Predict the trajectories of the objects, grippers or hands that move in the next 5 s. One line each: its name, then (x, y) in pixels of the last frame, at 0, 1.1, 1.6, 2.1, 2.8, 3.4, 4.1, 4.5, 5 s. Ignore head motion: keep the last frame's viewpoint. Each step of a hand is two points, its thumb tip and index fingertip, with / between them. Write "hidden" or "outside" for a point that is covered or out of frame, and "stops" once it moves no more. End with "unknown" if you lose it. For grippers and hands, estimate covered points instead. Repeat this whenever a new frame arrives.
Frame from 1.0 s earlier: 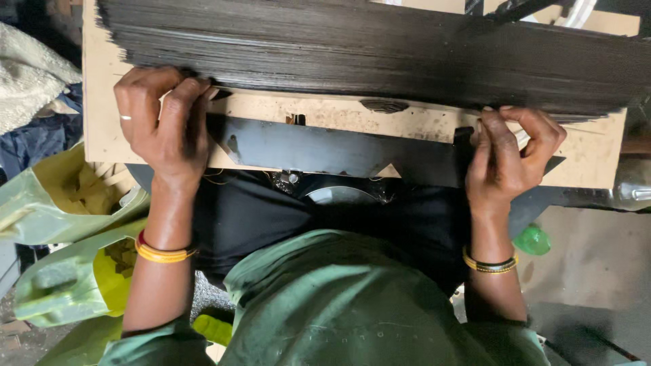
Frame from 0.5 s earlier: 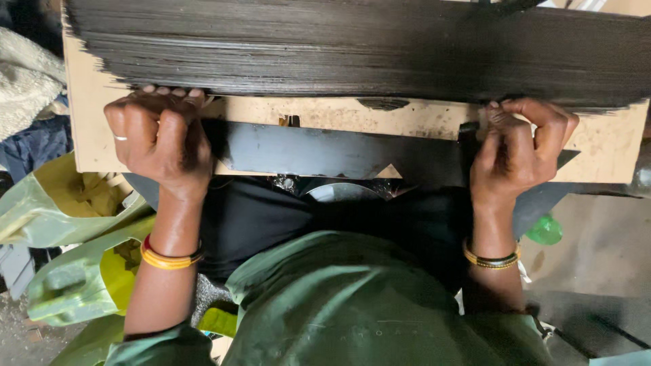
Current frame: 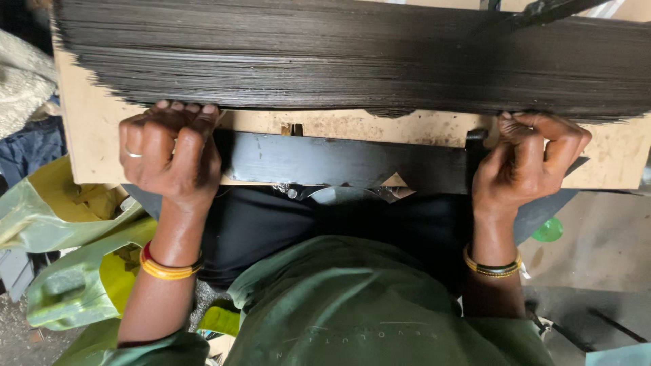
thin grey metal strip with angled ends: (348, 164) (391, 157) (369, 162) (395, 148) (411, 135) (417, 130) (422, 113) (426, 112) (415, 121)
left hand: (214, 103)/(211, 112) (371, 185)/(373, 129) (331, 174)/(351, 152) (348, 165)/(364, 133) (354, 144)/(390, 111) (369, 141)/(404, 104) (371, 133)/(416, 90) (383, 134)/(424, 90) (372, 150)/(405, 105)
right hand: (507, 126)/(502, 132) (408, 176)/(422, 133) (422, 176)/(438, 154) (613, 156)/(611, 144) (636, 146)/(642, 141) outside/(650, 137) outside outside (594, 116)/outside

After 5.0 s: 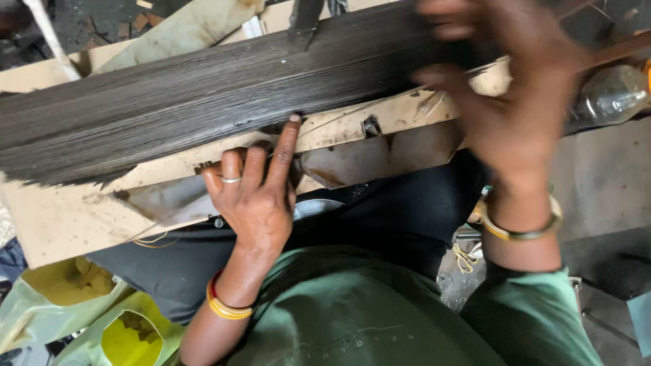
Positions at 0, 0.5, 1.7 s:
right hand: (430, 80)/(453, 14) outside/(633, 13) (548, 64)/(550, 73)

